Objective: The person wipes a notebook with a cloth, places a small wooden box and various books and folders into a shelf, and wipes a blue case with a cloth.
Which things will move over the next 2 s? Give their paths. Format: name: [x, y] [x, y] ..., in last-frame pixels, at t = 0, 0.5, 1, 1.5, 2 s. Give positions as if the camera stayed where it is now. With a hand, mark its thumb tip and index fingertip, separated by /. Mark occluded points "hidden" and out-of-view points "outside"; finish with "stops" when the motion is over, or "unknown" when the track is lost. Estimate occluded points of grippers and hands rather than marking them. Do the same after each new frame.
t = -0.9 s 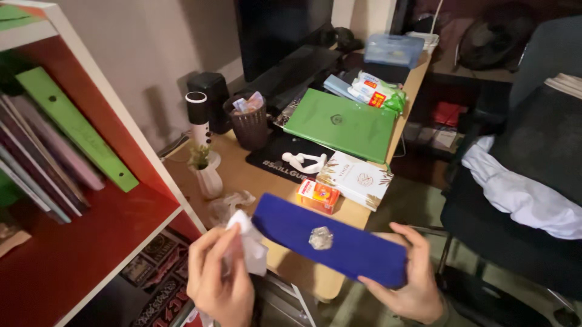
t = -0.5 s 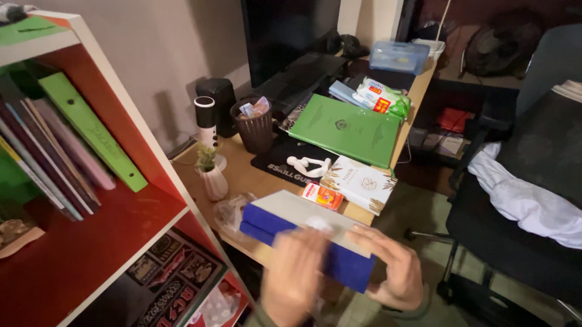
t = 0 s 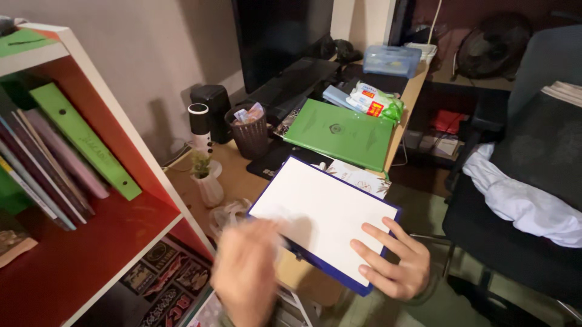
blue velvet case: [324, 223] [335, 223] [330, 220] [329, 202] [355, 228]
white wiping cloth: [280, 227] [284, 239] [261, 191] [291, 229] [305, 180]
left hand: [278, 242]/[281, 225] [280, 235]/[286, 215] [257, 204]/[255, 196] [313, 254]/[317, 236] [297, 214]/[306, 196]
right hand: [362, 264]/[368, 261] [362, 266]/[365, 266] [360, 247]/[383, 213] [376, 220]/[376, 197] [399, 201]/[373, 193]

